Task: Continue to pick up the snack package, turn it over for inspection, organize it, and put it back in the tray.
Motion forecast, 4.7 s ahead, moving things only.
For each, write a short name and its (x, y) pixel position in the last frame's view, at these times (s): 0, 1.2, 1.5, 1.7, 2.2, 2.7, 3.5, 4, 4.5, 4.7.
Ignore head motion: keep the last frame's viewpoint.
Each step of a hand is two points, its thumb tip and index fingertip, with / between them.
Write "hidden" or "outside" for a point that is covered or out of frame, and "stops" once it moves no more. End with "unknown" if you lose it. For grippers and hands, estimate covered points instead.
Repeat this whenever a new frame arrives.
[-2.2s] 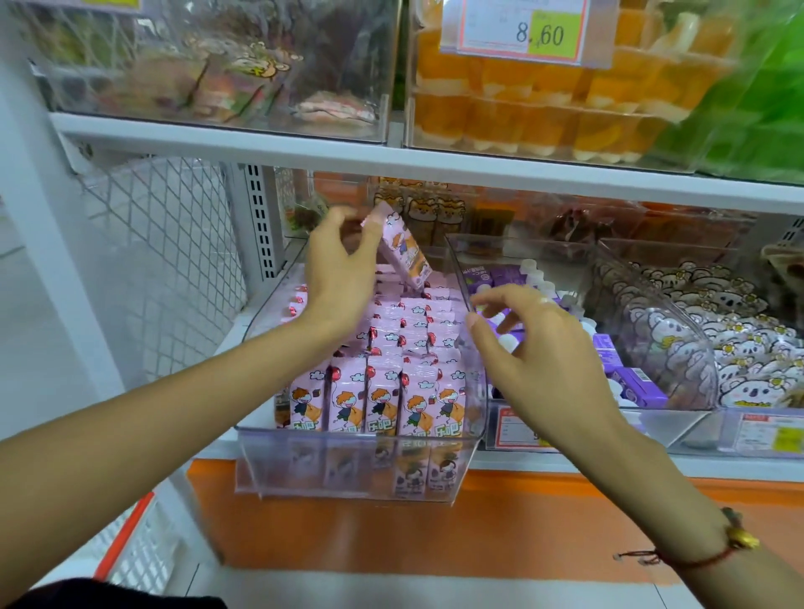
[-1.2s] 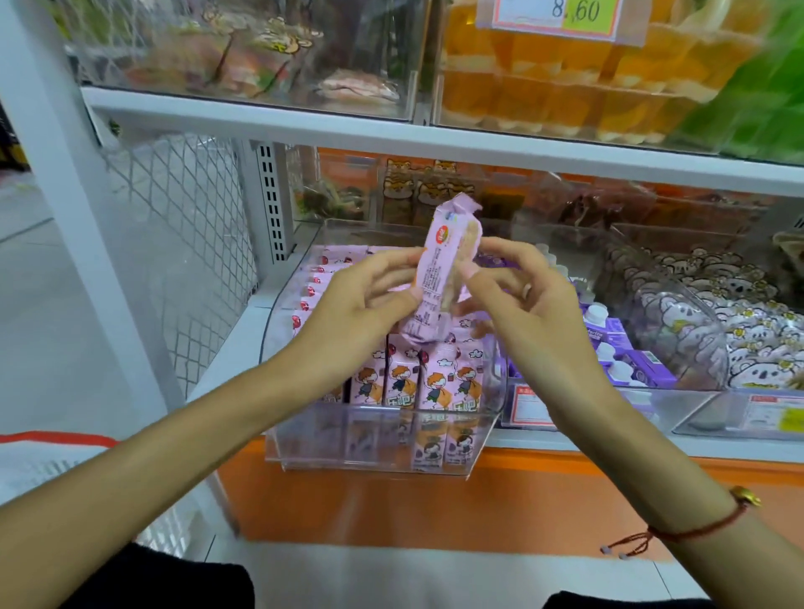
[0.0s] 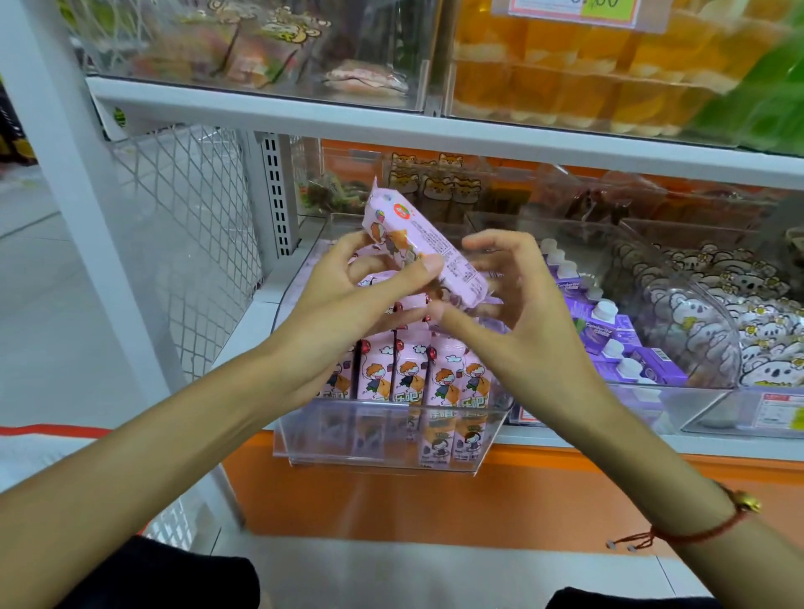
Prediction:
pink cartoon snack package: (427, 251) (445, 243) (435, 263) hidden hidden hidden hidden hidden hidden hidden
pink cartoon snack package: hidden hidden hidden (433, 283) (426, 234) (484, 263) (478, 291) (457, 267) (460, 281) (452, 263)
left hand: (440, 268)/(405, 232) (452, 255)/(454, 213) (440, 271)/(427, 285) (447, 280)/(438, 271) (409, 204)/(410, 199) (451, 276)/(459, 235) (482, 294)/(495, 290) (444, 306)/(451, 250) (450, 299)/(458, 257) (445, 282)/(445, 238)
right hand: (426, 308)/(455, 245) (488, 312)/(493, 285) (487, 319)/(494, 289) (486, 321)/(494, 288) (497, 290)/(500, 269) (465, 263)/(455, 252) (471, 255)/(478, 284) (461, 299)/(469, 244) (470, 282)/(467, 231) (437, 300)/(459, 221)

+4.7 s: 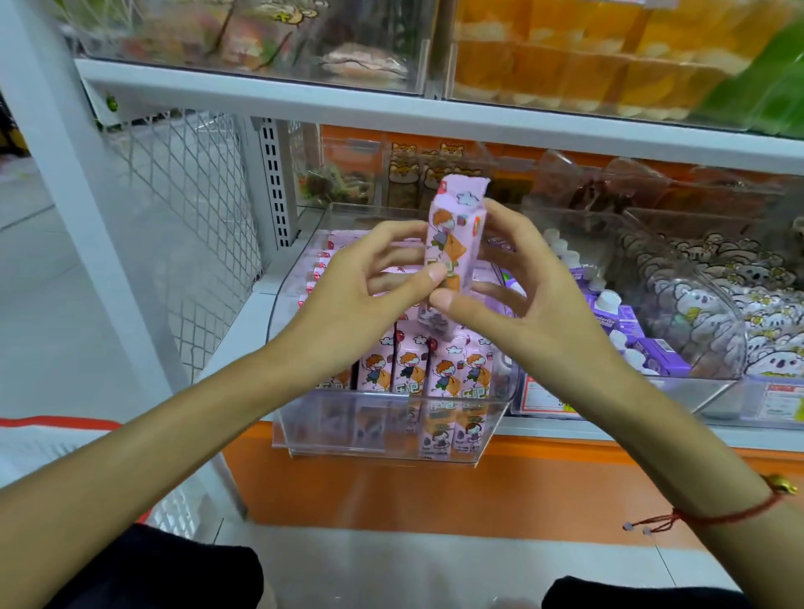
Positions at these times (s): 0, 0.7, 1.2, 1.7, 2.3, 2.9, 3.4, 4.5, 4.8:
pink cartoon snack package: (452, 251) (428, 233) (427, 218) (413, 221) (442, 238) (434, 236) (422, 221) (435, 284) hidden
left hand: (446, 270)/(446, 226) (438, 238)/(427, 200) (432, 220)/(425, 182) (417, 216)/(405, 184) (449, 230)/(444, 207) (443, 224)/(442, 195) (419, 211)/(410, 179) (449, 278)/(419, 291) (451, 289)/(436, 288)
right hand: (437, 289)/(460, 208) (491, 302)/(500, 279) (484, 275)/(478, 248) (437, 291)/(436, 297) (449, 290)/(434, 285) (466, 314)/(455, 293) (455, 268)/(427, 276) (468, 323)/(471, 269) (481, 312)/(493, 260)

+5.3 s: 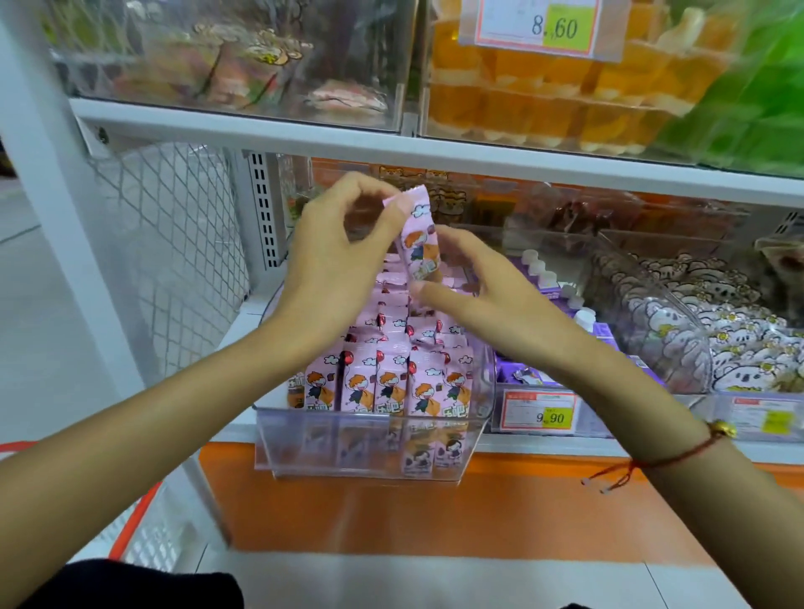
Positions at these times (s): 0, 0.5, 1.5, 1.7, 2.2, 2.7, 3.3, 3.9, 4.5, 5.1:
pink cartoon snack package: (420, 245) (433, 260) (411, 308) (415, 300) (415, 277) (417, 281) (428, 284) hidden hidden hidden
pink cartoon snack package: hidden hidden hidden hidden hidden hidden hidden (431, 319) (457, 291) (440, 289)
left hand: (412, 197)/(412, 201) (429, 309)/(408, 257) (403, 283)/(418, 305) (403, 288)/(417, 293) (413, 299)/(412, 260) (417, 312)/(398, 269) (418, 362)/(420, 333) (426, 366)/(428, 340) (424, 308)/(407, 273) (427, 329)/(422, 273)
right hand: (408, 281)/(414, 235) (407, 280)/(395, 266) (430, 281)/(426, 280) (431, 284)/(426, 262) (408, 296)/(421, 244) (440, 260)/(435, 232) (411, 285)/(418, 263) (414, 317)/(419, 310) (502, 251)/(504, 258) (431, 290)/(436, 272)

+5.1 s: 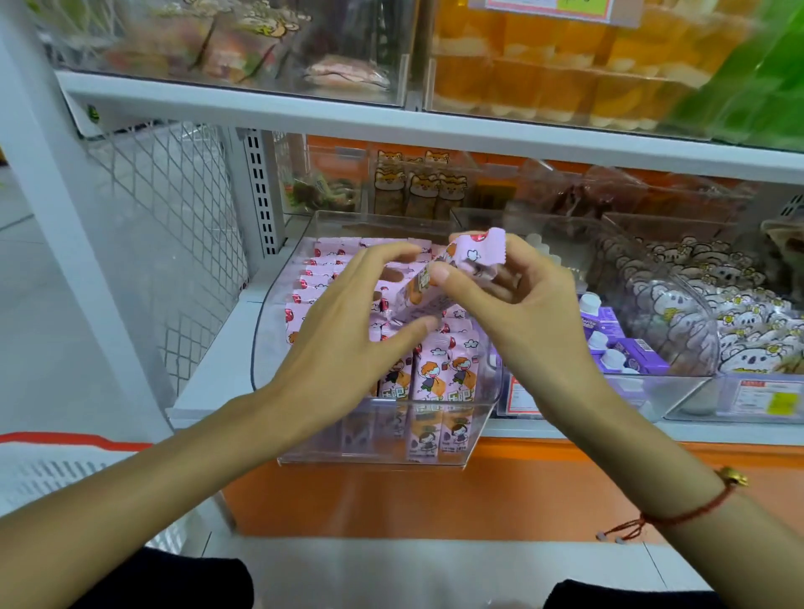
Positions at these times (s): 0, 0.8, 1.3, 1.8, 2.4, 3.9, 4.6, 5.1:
pink cartoon snack package: (447, 270) (436, 274) (431, 271) (462, 269) (429, 304) hidden hidden hidden
pink cartoon snack package: hidden hidden hidden hidden hidden (424, 254) (443, 285) (424, 255)
left hand: (435, 312)/(428, 254) (419, 308)/(444, 274) (435, 300)/(420, 252) (440, 356)/(427, 308) (430, 354)/(425, 313) (427, 289)/(425, 259) (435, 285)/(461, 302) (428, 281)/(408, 243)
right hand: (439, 271)/(444, 253) (453, 287)/(451, 230) (447, 249)/(441, 239) (472, 248)/(489, 229) (416, 304)/(410, 291) (441, 267)/(447, 215) (450, 247)/(447, 242) (427, 240)/(441, 241)

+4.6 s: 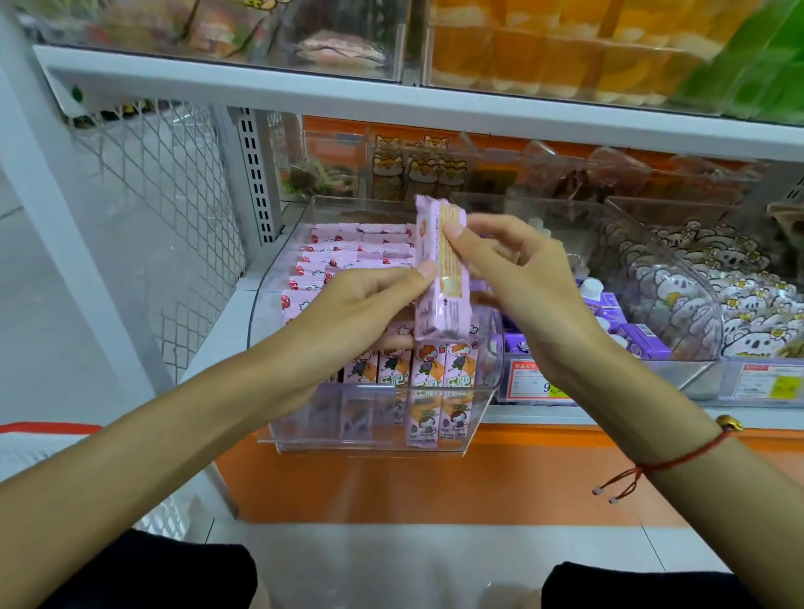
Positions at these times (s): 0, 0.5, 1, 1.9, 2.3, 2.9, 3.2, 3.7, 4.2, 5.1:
pink cartoon snack package: (442, 269) (422, 238) (490, 239) (424, 310) hidden hidden hidden hidden hidden hidden
pink cartoon snack package: (426, 387) (426, 387) (426, 387) (426, 387) (424, 379) (459, 270) (437, 245) (445, 290) (447, 253) (442, 330)
left hand: (434, 269)/(460, 286) (427, 264)/(406, 225) (438, 358)/(429, 306) (420, 359)/(418, 318) (405, 341)/(404, 312) (466, 322)/(430, 260) (422, 283)/(414, 257) (455, 291)/(470, 299) (439, 308)/(442, 258) (405, 352)/(409, 312)
right hand: (449, 229)/(446, 225) (425, 220)/(440, 223) (503, 210)/(537, 202) (411, 303)/(419, 310) (415, 318)/(420, 305) (508, 203)/(510, 216) (464, 239)/(457, 195) (470, 220)/(463, 242) (466, 225)/(458, 194) (428, 332)/(451, 289)

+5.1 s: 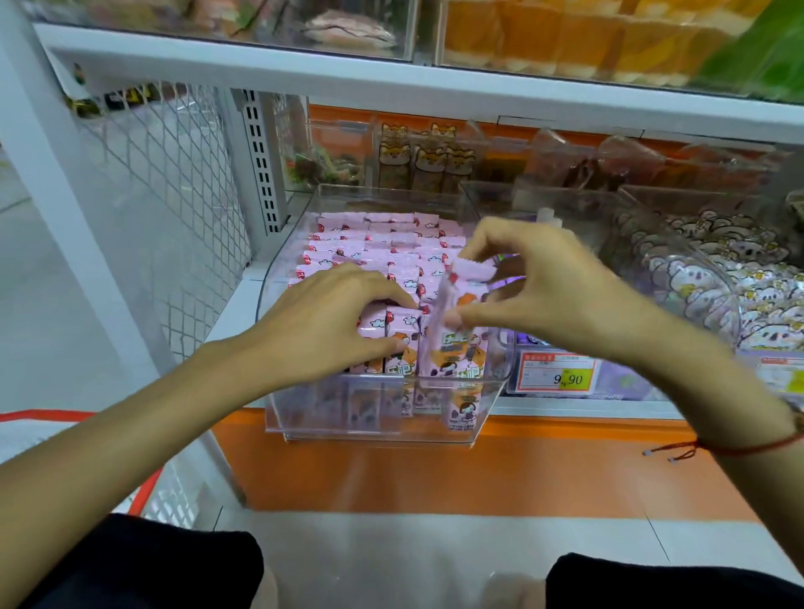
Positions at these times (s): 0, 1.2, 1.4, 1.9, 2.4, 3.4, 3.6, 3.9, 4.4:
pink cartoon snack package: (452, 320) (436, 374) stops
pink cartoon snack package: hidden (442, 224) (447, 192) (448, 242) (459, 221) (416, 203) (420, 220) (454, 222) (434, 205)
left hand: (414, 343)/(418, 302) (444, 215)/(446, 215) (448, 163)/(452, 167) (400, 178)/(416, 185) (475, 259)/(451, 202) (440, 228)/(416, 186) (434, 221)/(377, 183) (441, 242)/(434, 192) (438, 218)/(439, 182)
right hand: (438, 322)/(462, 278) (489, 267)/(483, 252) (492, 259)/(484, 253) (466, 214)/(446, 189) (447, 227)/(462, 218) (434, 255)/(455, 158) (442, 251)/(441, 214) (509, 200)/(500, 192) (495, 259)/(485, 248)

